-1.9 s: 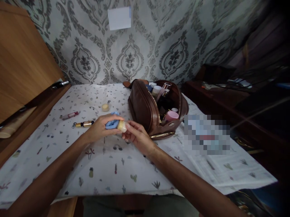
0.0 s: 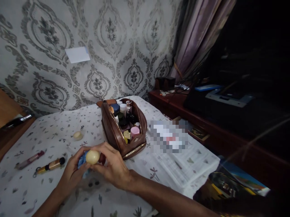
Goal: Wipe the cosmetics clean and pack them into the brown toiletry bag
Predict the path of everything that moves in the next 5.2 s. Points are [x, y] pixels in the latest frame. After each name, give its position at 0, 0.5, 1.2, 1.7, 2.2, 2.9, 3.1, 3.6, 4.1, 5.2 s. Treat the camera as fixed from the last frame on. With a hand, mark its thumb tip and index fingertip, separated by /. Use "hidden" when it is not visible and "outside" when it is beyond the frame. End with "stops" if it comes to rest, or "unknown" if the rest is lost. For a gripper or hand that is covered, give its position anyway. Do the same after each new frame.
blue cleaning cloth: [82, 160] [90, 176] [95, 174] [97, 173] [98, 172] [95, 168] [87, 153] [79, 135] [82, 153] [80, 158]
small yellow-lidded jar: [92, 157] [108, 136] [120, 116] [120, 117] hidden hidden hidden hidden [117, 113] [117, 113]
small yellow-lidded jar: [78, 136] [78, 136] [78, 136] [78, 136] [78, 136] [78, 136] [78, 136] [85, 141] [93, 147] [90, 151]
left hand: [91, 158]/[94, 151] [93, 168]/[100, 168] [103, 168]/[107, 169] [105, 171]/[108, 170] [105, 171]/[108, 170] [103, 166]/[106, 167] [91, 150]/[94, 151] [80, 137]/[81, 132] [86, 153]/[89, 143] [85, 155]/[86, 147]
right hand: [87, 166]/[88, 154] [104, 143]/[106, 129] [122, 117]/[121, 116] [122, 118]/[121, 119] [118, 112]/[116, 113] [119, 112]/[116, 111] [113, 110]/[111, 110] [82, 159]/[83, 156] [87, 151]/[88, 153] [85, 157]/[91, 150]

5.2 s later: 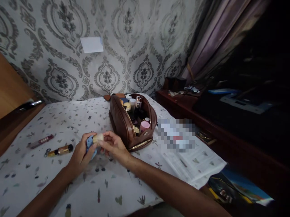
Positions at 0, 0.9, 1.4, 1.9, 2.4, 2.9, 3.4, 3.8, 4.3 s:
blue cleaning cloth: [90, 145] [91, 144] [94, 143] [91, 144] [89, 148] [87, 143] [92, 148] [89, 146] [97, 157]
small yellow-lidded jar: [98, 139] [98, 139] [100, 140] [98, 142] [96, 148] [95, 148] [98, 145] [97, 141] [102, 135]
left hand: [95, 142]/[95, 135] [95, 141]/[96, 134] [95, 144]/[98, 133] [94, 144]/[95, 134] [91, 139]/[94, 146] [86, 133]/[90, 131] [98, 148]/[100, 136] [98, 144]/[98, 141] [102, 141]/[107, 144]
right hand: [97, 143]/[100, 138] [97, 141]/[98, 140] [99, 139]/[100, 140] [98, 139]/[100, 145] [95, 145]/[97, 141] [95, 151]/[93, 140] [99, 140]/[100, 144] [100, 143]/[101, 139] [103, 143]/[109, 129]

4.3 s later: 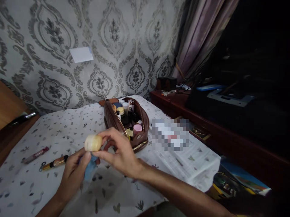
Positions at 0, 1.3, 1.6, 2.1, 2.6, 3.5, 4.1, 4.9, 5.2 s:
blue cleaning cloth: [90, 166] [123, 149] [123, 149] [121, 149] stops
small yellow-lidded jar: [120, 111] [120, 111] [120, 111] [120, 111] [117, 108] [125, 118] stops
small yellow-lidded jar: [93, 143] [130, 125] stops
left hand: [94, 149]/[100, 151] [130, 158]/[140, 145] [130, 157]/[140, 145] [129, 157]/[140, 145] [127, 155]/[139, 144] [125, 157]/[139, 144] [127, 156]/[139, 144] stops
right hand: [92, 152]/[99, 137] [132, 123]/[130, 122] [131, 121]/[129, 121] [127, 106]/[127, 109] [121, 109]/[121, 111] [125, 116]/[127, 114] [131, 121]/[132, 121] [130, 119]/[131, 121] [135, 120]/[138, 125]

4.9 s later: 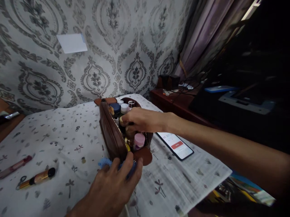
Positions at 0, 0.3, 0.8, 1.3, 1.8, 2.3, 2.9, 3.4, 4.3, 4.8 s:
blue cleaning cloth: [116, 166] [117, 166] [99, 181] [44, 174] [68, 178] [68, 171] [74, 171] [72, 165] [71, 169] [71, 173]
gold and black cosmetic bottle: [37, 178] [37, 178] [37, 178] [60, 172] [83, 166] [77, 171] [80, 177] [80, 164] [91, 160] [95, 169]
left hand: [125, 175]/[140, 160] [125, 173]/[140, 159] [103, 188]/[117, 171] [44, 180]/[47, 172] [79, 176]/[79, 173] [80, 162]/[80, 162] [85, 160]/[83, 166] [77, 152]/[78, 158] [65, 161]/[77, 151] [78, 163]/[75, 174]
right hand: [130, 127]/[130, 130] [136, 130]/[139, 136] [135, 177]/[134, 181] [78, 203]/[78, 209] [71, 206]/[73, 186] [74, 196]/[82, 193] [73, 199]/[93, 193] [84, 176]/[90, 162] [82, 175]/[88, 178] [79, 191]/[85, 173]

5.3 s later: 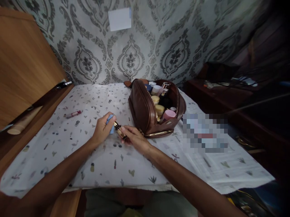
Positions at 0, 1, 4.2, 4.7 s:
blue cleaning cloth: [110, 123] [111, 123] hidden [153, 102]
gold and black cosmetic bottle: [120, 131] [117, 124] [157, 98] hidden
right hand: [119, 126]/[119, 134] [121, 126]/[117, 131] [156, 98]/[154, 99] [171, 86]/[165, 91]

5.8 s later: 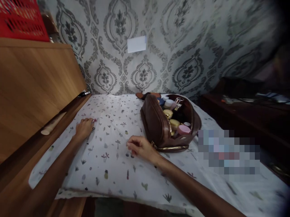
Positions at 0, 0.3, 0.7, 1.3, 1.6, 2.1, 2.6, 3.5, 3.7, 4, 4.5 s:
blue cleaning cloth: [113, 124] [103, 126] [119, 130] [126, 134] [130, 136] [127, 132] [130, 131] [129, 133] [127, 132] [125, 130] [126, 130]
pink lip gloss tube: [94, 121] [106, 123] [123, 124] [134, 129] [139, 131] [136, 134] [138, 132] [136, 134] stops
left hand: [93, 122]/[94, 121] [106, 124]/[105, 123] [124, 126]/[123, 124] unknown
right hand: [124, 144]/[129, 149] [126, 145]/[130, 149] [127, 149]/[130, 152] [129, 132]/[129, 127] [134, 134]/[133, 134] [131, 136]/[132, 136] [135, 134]/[132, 133] [134, 136]/[132, 137] [134, 136]/[132, 137] [133, 135]/[132, 140] [136, 132]/[135, 140]

